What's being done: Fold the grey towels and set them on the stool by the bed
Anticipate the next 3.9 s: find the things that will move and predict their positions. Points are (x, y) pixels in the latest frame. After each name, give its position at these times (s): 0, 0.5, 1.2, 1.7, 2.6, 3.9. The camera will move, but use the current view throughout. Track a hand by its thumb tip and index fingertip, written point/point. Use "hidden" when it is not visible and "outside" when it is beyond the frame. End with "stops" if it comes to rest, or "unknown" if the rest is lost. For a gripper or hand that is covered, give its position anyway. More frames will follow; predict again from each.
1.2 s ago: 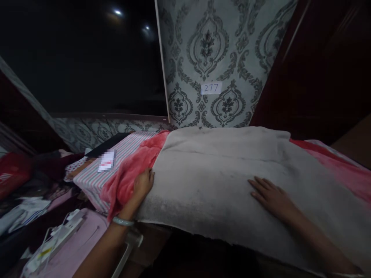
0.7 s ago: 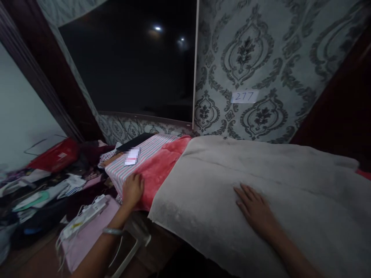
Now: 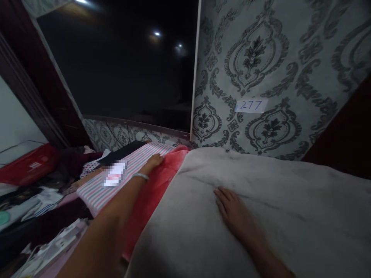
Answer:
grey towel: (255, 216) (255, 216) (255, 216) (255, 216) hidden (257, 206)
pink fleece towel: (157, 189) (159, 182) (162, 173) (154, 187) (156, 188) (184, 165)

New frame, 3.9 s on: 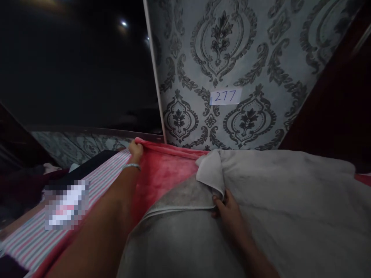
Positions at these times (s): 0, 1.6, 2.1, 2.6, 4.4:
grey towel: (243, 212) (252, 230) (243, 225) (240, 216) (235, 215)
pink fleece towel: (162, 174) (146, 182) stops
left hand: (139, 144)/(139, 142) (211, 214)/(208, 184) (182, 159)/(189, 151) (183, 146)/(180, 150) (174, 148)/(172, 144)
right hand: (214, 194)/(214, 191) (228, 186)/(222, 188) (220, 190)/(219, 193) (219, 190)/(217, 193) (220, 186)/(225, 180)

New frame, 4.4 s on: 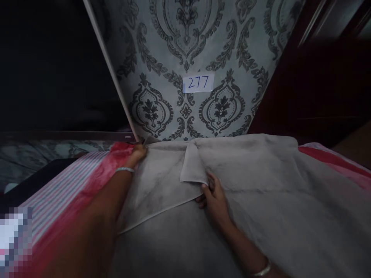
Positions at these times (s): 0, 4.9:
grey towel: (217, 205) (250, 263)
left hand: (149, 146)/(147, 143) outside
right hand: (201, 182)/(206, 173) outside

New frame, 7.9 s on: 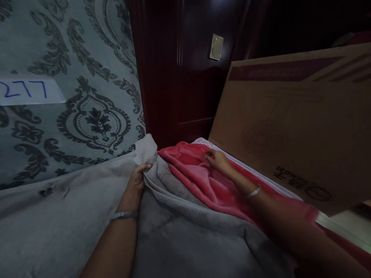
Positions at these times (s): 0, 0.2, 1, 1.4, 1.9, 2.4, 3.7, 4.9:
grey towel: (116, 228) (113, 225) (107, 223) (108, 224) (111, 222) (111, 222) (115, 222) (110, 218)
pink fleece towel: (209, 178) (199, 173) (195, 175) (197, 168) (201, 170) (206, 173) (208, 177) (201, 168)
left hand: (150, 167)/(153, 157) (150, 168)/(153, 159) (152, 168)/(154, 161) (153, 168)/(154, 161) (154, 167)/(155, 162) (155, 167)/(155, 160) (153, 166)/(153, 154) (158, 166)/(155, 159)
right hand: (205, 159)/(203, 156) (196, 151)/(203, 143) (189, 148)/(188, 147) (200, 138)/(199, 135) unknown

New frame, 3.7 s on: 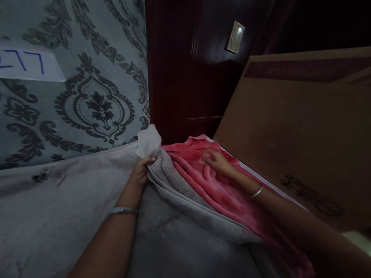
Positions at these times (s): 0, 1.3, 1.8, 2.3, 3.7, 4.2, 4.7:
grey towel: (110, 216) (106, 211) (106, 209) (112, 208) (128, 202) (147, 199) (148, 199)
pink fleece towel: (212, 178) (203, 167) (206, 170) (206, 171) (210, 171) (214, 171) (219, 171)
left hand: (155, 160)/(156, 148) (160, 161)/(158, 153) (152, 161)/(155, 151) (161, 159)/(160, 152) (165, 159)/(162, 153) (167, 158)/(165, 155) (168, 159)/(166, 155)
right hand: (207, 153)/(203, 153) (210, 143)/(207, 139) (181, 146)/(178, 143) (206, 144)/(203, 139) (238, 159)/(239, 161) unknown

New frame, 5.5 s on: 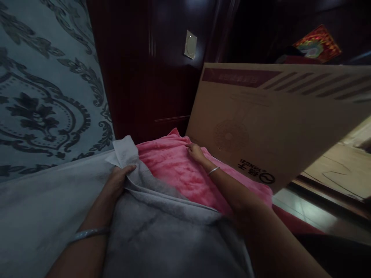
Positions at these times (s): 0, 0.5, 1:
grey towel: (101, 220) (70, 241) (84, 237)
pink fleece towel: (185, 170) (186, 170) (211, 166)
left hand: (137, 167)/(133, 161) (137, 165)/(135, 155) (154, 174)/(157, 160)
right hand: (187, 150)/(184, 146) (175, 150)/(173, 148) (178, 172)/(177, 170)

